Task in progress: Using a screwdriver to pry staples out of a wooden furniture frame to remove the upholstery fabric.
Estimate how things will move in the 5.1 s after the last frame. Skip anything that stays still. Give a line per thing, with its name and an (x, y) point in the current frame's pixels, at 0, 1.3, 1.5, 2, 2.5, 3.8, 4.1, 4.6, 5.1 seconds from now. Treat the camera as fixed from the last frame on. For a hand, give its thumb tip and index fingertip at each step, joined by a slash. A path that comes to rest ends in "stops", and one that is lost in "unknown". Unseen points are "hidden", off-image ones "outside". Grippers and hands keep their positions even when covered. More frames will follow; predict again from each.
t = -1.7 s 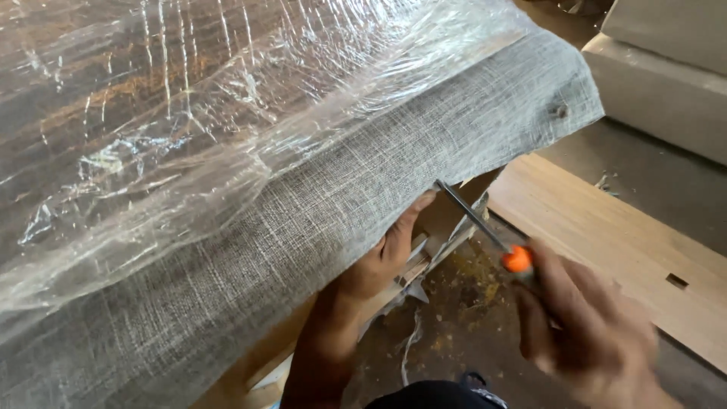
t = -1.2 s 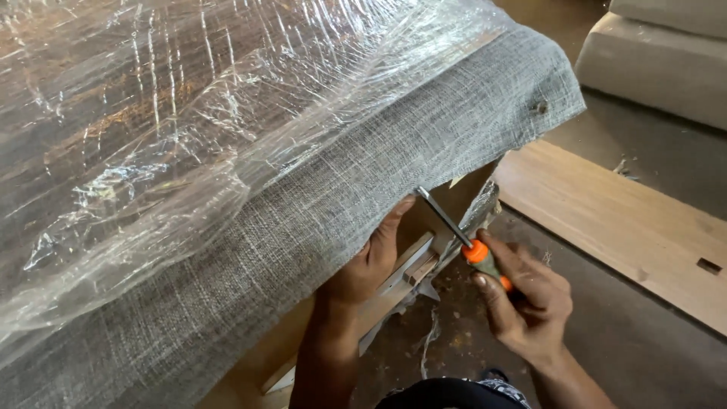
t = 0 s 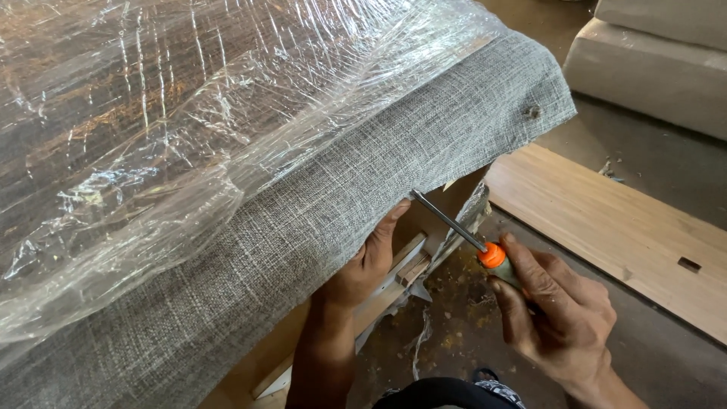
orange and gray screwdriver: (488, 253) (437, 236) (440, 239) (437, 249) (431, 244) (501, 243) (498, 241) (443, 220) (445, 224)
left hand: (406, 224)/(402, 200) (400, 225)/(397, 200) (404, 224)/(402, 199) (407, 223)/(403, 197) (408, 214)/(400, 187) (429, 199)/(409, 172) (423, 214)/(423, 184) (418, 206)/(413, 182) (415, 203)/(406, 175)
right hand: (493, 282)/(514, 250) (437, 255)/(447, 225) (441, 258)/(448, 226) (455, 269)/(421, 255) (453, 255)/(411, 259) (509, 259)/(522, 237) (505, 272)/(498, 245) (442, 236)/(444, 204) (454, 239)/(437, 220)

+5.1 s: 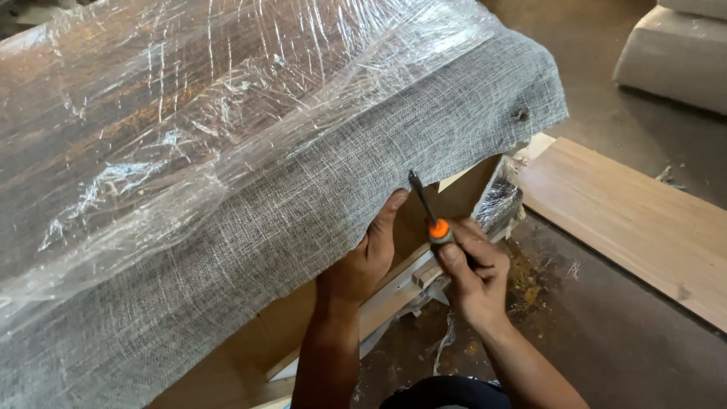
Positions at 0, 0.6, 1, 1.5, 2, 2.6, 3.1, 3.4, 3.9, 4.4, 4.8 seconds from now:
orange and gray screwdriver: (437, 228) (481, 262) (487, 235) (494, 236) (480, 233) (460, 220) (440, 232) (432, 233) (594, 183) (585, 269) (573, 248)
left hand: (400, 206)/(391, 179) (432, 201)/(428, 181) (423, 192)/(421, 175) (421, 196)/(422, 180) (412, 204)/(428, 183) (420, 202)/(431, 177) (403, 191)/(419, 164) (415, 189)/(407, 159) (404, 190)/(413, 166) (430, 180)/(417, 166) (421, 184)/(414, 173)
right hand: (444, 243)/(431, 224) (496, 284)/(471, 259) (494, 260)/(508, 227) (500, 255)/(515, 237) (490, 259)/(476, 225) (460, 244)/(469, 215) (463, 239)/(418, 246) (461, 240)/(421, 254) (583, 208)/(588, 212) (608, 276)/(567, 293) (593, 272)/(565, 241)

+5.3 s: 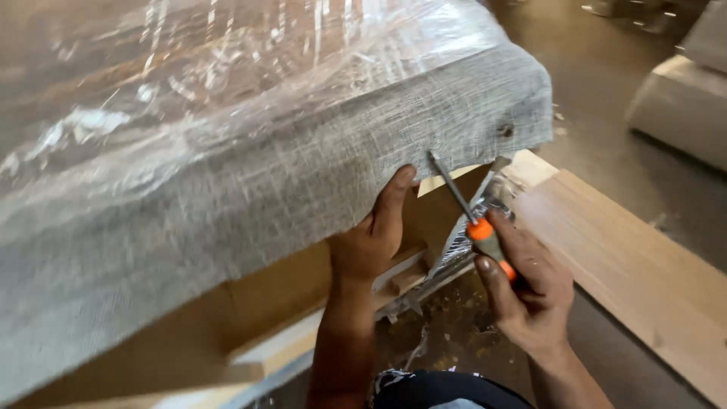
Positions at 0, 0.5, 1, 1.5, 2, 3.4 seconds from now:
orange and gray screwdriver: (478, 228) (472, 234) (479, 236) (435, 221) (441, 222) (434, 219)
left hand: (406, 190)/(404, 174) (410, 182)/(406, 166) (408, 183)/(406, 167) (408, 189)/(401, 173) (407, 183)/(404, 167) (390, 207)/(393, 190)
right hand: (479, 259)/(495, 219) (472, 264)/(494, 226) (485, 264)/(503, 226) (436, 244)/(434, 208) (440, 245)/(452, 212) (429, 241)/(429, 218)

